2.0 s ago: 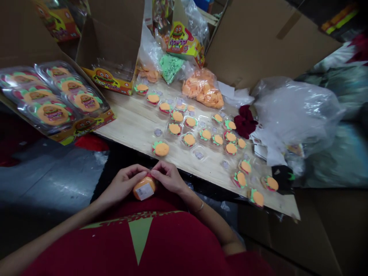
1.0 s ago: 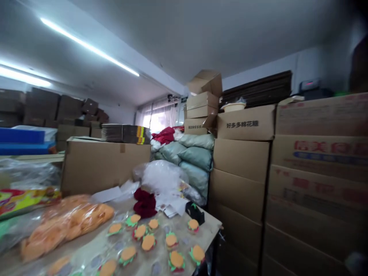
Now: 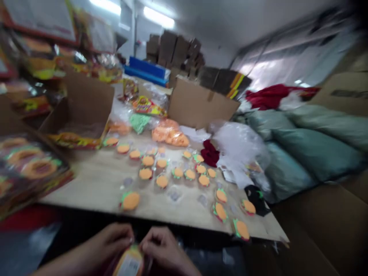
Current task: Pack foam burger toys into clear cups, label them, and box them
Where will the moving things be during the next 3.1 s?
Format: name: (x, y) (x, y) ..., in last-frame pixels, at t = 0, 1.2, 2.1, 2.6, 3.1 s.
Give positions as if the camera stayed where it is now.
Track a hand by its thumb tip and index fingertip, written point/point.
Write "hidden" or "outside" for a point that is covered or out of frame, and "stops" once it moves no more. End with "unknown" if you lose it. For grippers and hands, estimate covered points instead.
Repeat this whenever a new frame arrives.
foam burger in clear cup: (130, 263) outside outside (129, 272) (136, 253)
left hand: (134, 241)/(128, 249) (132, 267)/(131, 275) (128, 261)/outside outside/(122, 266) (131, 245)/(124, 248)
right hand: (141, 248)/(141, 251) (140, 266)/(141, 274) (135, 264)/(134, 272) (136, 258)/(138, 262) (150, 250)/(148, 245)

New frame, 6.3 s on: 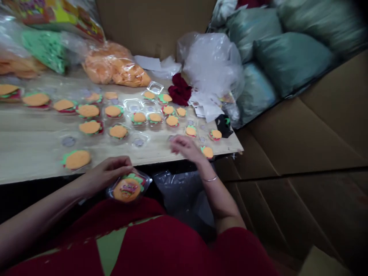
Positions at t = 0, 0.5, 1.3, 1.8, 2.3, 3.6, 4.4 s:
foam burger in clear cup: (129, 188) (114, 204) (83, 213) (45, 221) (45, 228) (38, 211) outside
left hand: (135, 169)/(127, 174) (122, 181)/(115, 187) (75, 217)/(91, 202) (49, 217)/(49, 203) (30, 217)/(44, 217) (20, 202)/(43, 194) outside
right hand: (177, 143)/(177, 146) (127, 182)/(133, 173) (86, 197)/(103, 198) (64, 202)/(80, 199) (59, 212)/(71, 209) (33, 195)/(46, 195) outside

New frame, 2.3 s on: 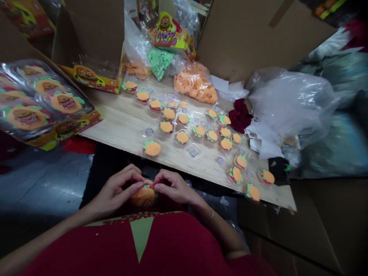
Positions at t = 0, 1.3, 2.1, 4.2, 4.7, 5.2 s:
foam burger in clear cup: (144, 195) (139, 178) (83, 32) hidden (104, 61) (109, 66)
left hand: (141, 183)/(145, 186) (137, 169)/(142, 167) (87, 31)/(86, 32) unknown
right hand: (154, 188)/(156, 188) (141, 166)/(144, 168) (123, 98)/(122, 77) (124, 97)/(127, 78) stops

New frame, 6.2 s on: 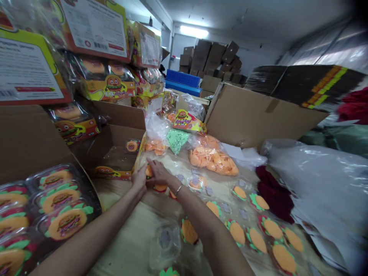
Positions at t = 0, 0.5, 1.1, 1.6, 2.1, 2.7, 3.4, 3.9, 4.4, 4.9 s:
foam burger in clear cup: (149, 171) (136, 187) outside hidden hidden hidden outside outside outside hidden
left hand: (152, 161)/(153, 166) (127, 183)/(126, 181) outside outside unknown
right hand: (146, 183)/(147, 160) (157, 169)/(159, 163) outside outside unknown

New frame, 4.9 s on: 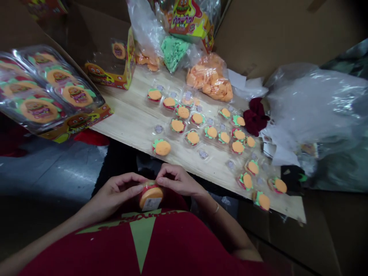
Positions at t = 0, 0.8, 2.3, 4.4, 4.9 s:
foam burger in clear cup: (151, 197) (154, 191) (155, 177) hidden hidden
left hand: (146, 185)/(152, 182) (157, 176)/(157, 179) (156, 165)/(153, 168) unknown
right hand: (155, 180)/(157, 182) (163, 174)/(161, 176) (168, 168)/(168, 171) (348, 194)/(341, 192) (324, 190)/(319, 189)

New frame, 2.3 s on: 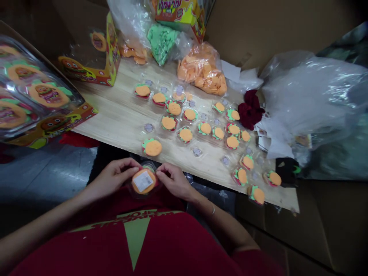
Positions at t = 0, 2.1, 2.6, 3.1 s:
right hand: (158, 170)/(158, 173) (340, 186)/(333, 183) (316, 182)/(312, 181) (286, 179)/(271, 179)

